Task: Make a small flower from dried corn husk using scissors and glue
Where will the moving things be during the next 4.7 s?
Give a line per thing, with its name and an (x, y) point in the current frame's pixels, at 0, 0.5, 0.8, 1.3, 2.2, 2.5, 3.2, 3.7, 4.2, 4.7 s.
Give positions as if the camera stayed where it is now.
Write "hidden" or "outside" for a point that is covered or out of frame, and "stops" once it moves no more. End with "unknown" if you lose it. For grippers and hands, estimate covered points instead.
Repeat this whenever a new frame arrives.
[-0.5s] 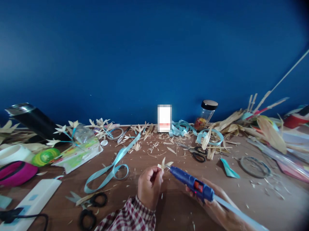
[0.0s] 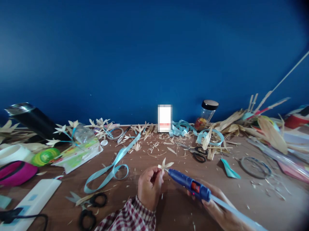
blue hot glue gun: hidden (188, 185) (188, 187) (189, 186) (201, 190) (230, 172) (250, 181) stops

